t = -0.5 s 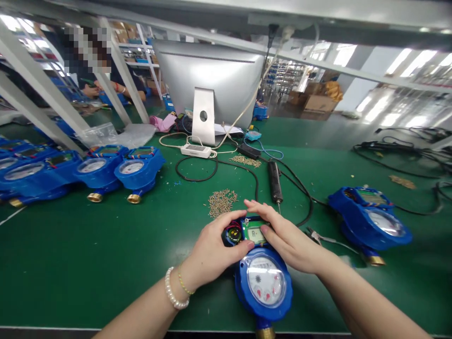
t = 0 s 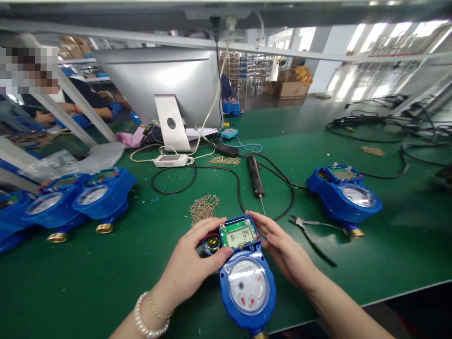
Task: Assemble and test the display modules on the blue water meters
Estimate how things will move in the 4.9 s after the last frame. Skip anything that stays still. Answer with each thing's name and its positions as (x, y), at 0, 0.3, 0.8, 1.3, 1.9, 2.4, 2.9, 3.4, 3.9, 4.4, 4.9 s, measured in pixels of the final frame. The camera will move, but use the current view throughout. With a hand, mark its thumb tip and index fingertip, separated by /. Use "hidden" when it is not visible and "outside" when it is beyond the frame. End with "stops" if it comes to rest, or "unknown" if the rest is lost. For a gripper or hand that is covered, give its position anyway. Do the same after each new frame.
blue water meter with LCD display: (244, 268) (240, 271) (241, 274) (239, 275) (240, 278) (241, 275) (239, 277) (240, 275) (240, 272) (241, 263) (237, 259)
black corded electric screwdriver: (255, 177) (255, 177) (255, 177) (255, 177) (255, 177) (255, 177) (255, 177) (255, 177) (255, 177) (276, 145) (199, 163)
left hand: (229, 246)/(227, 221) (227, 248)/(224, 223) (228, 253)/(226, 226) (235, 253)/(227, 226) (233, 253)/(226, 226) (235, 253)/(226, 226) (211, 242)/(224, 226) (239, 254)/(231, 222) (240, 257)/(236, 224) (244, 261)/(236, 223) (245, 261)/(235, 221)
right hand: (264, 233)/(251, 213) (261, 241)/(250, 217) (248, 243)/(251, 220) (256, 237)/(250, 222) (259, 236)/(250, 220) (253, 244)/(248, 219) (245, 246)/(244, 220) (246, 248)/(244, 222) (251, 168)/(257, 162) (268, 131)/(265, 132) (179, 167)/(189, 157)

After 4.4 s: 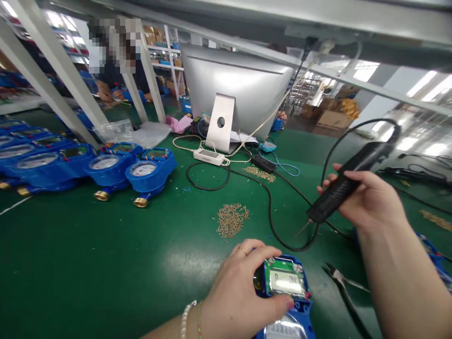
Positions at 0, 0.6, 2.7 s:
black corded electric screwdriver: (346, 184) (259, 176) hidden
right hand: (343, 167)/(336, 166) (242, 175)/(251, 167) unknown

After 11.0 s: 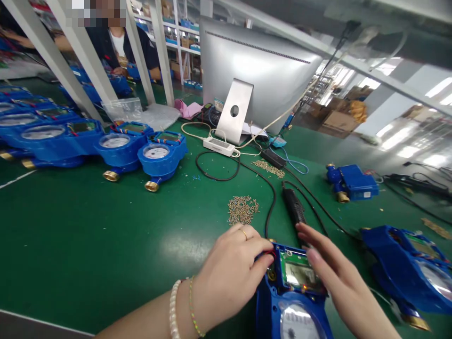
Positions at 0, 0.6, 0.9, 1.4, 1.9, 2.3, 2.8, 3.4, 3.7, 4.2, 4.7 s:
blue water meter with LCD display: (293, 298) (295, 298) (296, 307) (298, 312) (298, 312) (300, 313) (297, 313) (296, 312) (299, 314) (296, 313) (291, 312)
left hand: (272, 257)/(277, 251) (278, 283)/(284, 289) (273, 282)/(280, 286) (272, 267)/(277, 268) (276, 256)/(275, 264) (278, 285)/(279, 293) (279, 268)/(275, 272) (279, 279)/(276, 286) (268, 275)/(270, 270) (275, 271)/(276, 275) (267, 263)/(268, 263)
right hand: (306, 243)/(300, 224) (298, 258)/(290, 242) (298, 257)/(289, 240) (298, 260)/(289, 240) (300, 259)/(291, 243) (301, 257)/(292, 246) (301, 259)/(292, 247) (300, 258)/(292, 247) (303, 259)/(293, 248) (300, 259)/(291, 248) (297, 259)/(289, 246)

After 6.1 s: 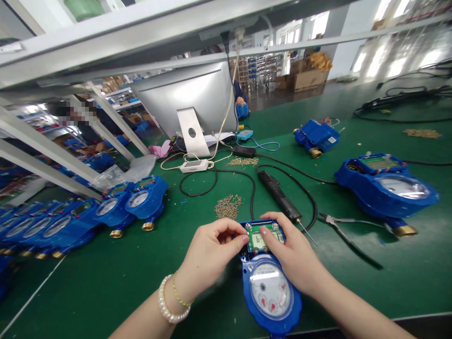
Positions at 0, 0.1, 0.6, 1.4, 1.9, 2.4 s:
blue water meter with LCD display: (268, 269) (268, 270) (266, 270) (263, 265) (261, 250) (260, 257)
left hand: (246, 238)/(246, 238) (242, 241)/(245, 244) (240, 245)/(244, 253) (218, 249)/(238, 247) unknown

